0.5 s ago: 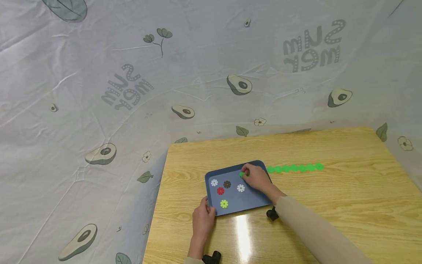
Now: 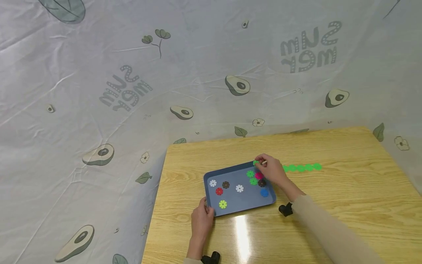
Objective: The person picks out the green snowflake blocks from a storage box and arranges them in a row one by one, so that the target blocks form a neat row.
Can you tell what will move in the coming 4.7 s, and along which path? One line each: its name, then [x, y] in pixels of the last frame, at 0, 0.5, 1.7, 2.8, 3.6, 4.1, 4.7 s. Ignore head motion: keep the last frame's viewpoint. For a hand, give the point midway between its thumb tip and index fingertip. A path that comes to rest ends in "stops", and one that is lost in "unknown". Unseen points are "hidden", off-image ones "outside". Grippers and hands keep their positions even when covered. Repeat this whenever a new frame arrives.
green snowflake block: [255, 163] [292, 158] [326, 166] stops
right hand: [259, 163] [295, 157] [332, 163] [267, 165] [254, 173] [253, 174] [257, 166]

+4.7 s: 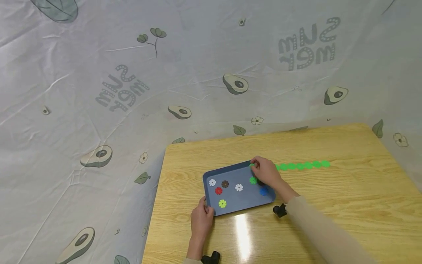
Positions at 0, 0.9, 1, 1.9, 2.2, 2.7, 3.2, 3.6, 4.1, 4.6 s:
green snowflake block: [252, 165] [325, 157] [330, 157] [334, 163] stops
right hand: [255, 165] [329, 155] [333, 155] [341, 160] [339, 160] [304, 162] [267, 171] [254, 180] stops

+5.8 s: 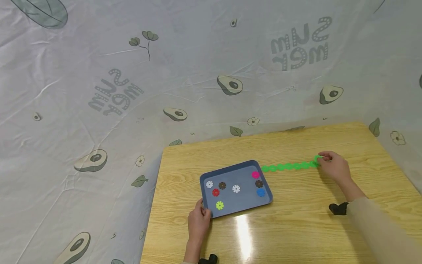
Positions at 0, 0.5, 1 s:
green snowflake block: [318, 158] [341, 158] [339, 160]
right hand: [321, 156] [348, 156] [347, 159]

